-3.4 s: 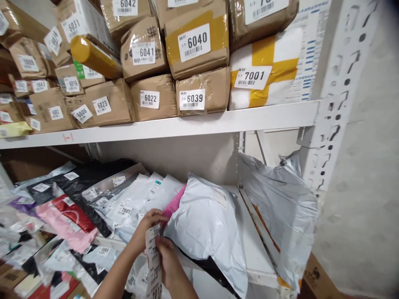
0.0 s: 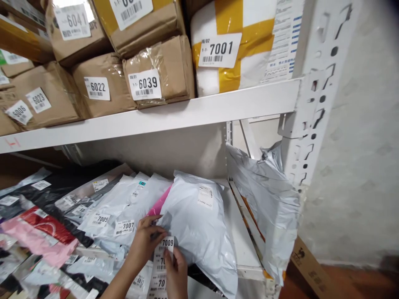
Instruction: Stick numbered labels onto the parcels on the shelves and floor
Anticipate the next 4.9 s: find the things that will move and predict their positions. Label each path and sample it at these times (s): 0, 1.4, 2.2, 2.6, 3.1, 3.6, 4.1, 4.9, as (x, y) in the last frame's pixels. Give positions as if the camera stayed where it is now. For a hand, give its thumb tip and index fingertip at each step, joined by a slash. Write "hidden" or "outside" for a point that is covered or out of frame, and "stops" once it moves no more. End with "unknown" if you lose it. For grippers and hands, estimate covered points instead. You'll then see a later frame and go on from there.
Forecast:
strip of numbered labels: (161, 270) (212, 236) (179, 226) (179, 231) (180, 237) (192, 237) outside hidden
large pale grey mailer bag: (201, 226) (190, 217) (156, 197) (183, 209) (166, 204) (169, 203) (179, 203) (179, 203)
bright pink mailer bag: (160, 202) (160, 202) (160, 202) (151, 205) (139, 190) (148, 199) stops
label 7009: (166, 243) (168, 231) (157, 230) (151, 230) stops
label 7011: hidden (212, 212) hidden hidden hidden (190, 214) (168, 294) hidden
left hand: (166, 232)/(166, 233) (165, 222)/(152, 207) (134, 215)/(135, 212) (151, 226)/(144, 223) (135, 216)/(134, 209) outside outside unknown
right hand: (167, 248)/(163, 243) (212, 205)/(212, 209) (172, 194)/(173, 198) unknown

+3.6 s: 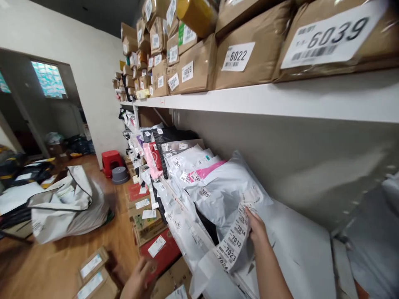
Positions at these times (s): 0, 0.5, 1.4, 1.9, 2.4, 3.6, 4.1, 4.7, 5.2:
strip of numbered labels: (235, 239) (186, 277) outside outside outside outside outside outside outside
large pale grey mailer bag: (228, 193) (237, 201) (237, 201) (237, 201) hidden hidden hidden hidden hidden
label 7011: (244, 219) (199, 255) outside outside outside outside outside hidden hidden
left hand: (155, 272)/(158, 268) (114, 293)/outside outside outside outside outside unknown

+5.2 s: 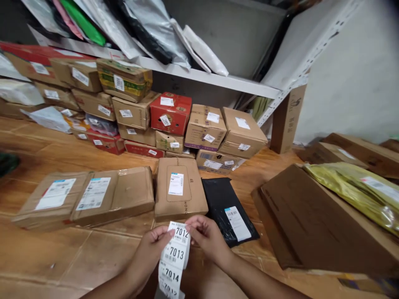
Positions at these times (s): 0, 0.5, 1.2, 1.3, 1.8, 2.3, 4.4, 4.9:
strip of numbered labels: (174, 260) (162, 247) (159, 276) (156, 278) (141, 250) (135, 245) hidden hidden
label 7012: (180, 233) (167, 227) (179, 222) stops
label 7013: (175, 253) (164, 245) (153, 244) (152, 244) (146, 243) (138, 222) (156, 184) hidden
label 7014: (171, 275) (138, 255) (124, 250) (122, 249) (116, 247) (105, 227) hidden hidden
left hand: (180, 231)/(179, 237) (163, 223)/(166, 227) (151, 274)/(151, 276) (147, 279)/(153, 281) (139, 232)/(140, 239) (137, 218)/(137, 226) unknown
right hand: (185, 226)/(185, 228) (168, 220)/(171, 222) (183, 219)/(184, 223) (184, 218)/(187, 222) (154, 227)/(153, 220) (142, 211)/(147, 217) (155, 187)/(153, 182) (109, 214)/(112, 208)

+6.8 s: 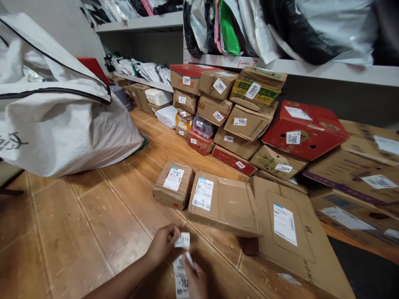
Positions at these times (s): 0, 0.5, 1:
strip of numbered labels: (182, 277) (191, 267) (202, 255)
label 7014: (182, 241) (169, 200) (172, 198)
left hand: (178, 229)/(177, 235) (171, 198)/(165, 195) unknown

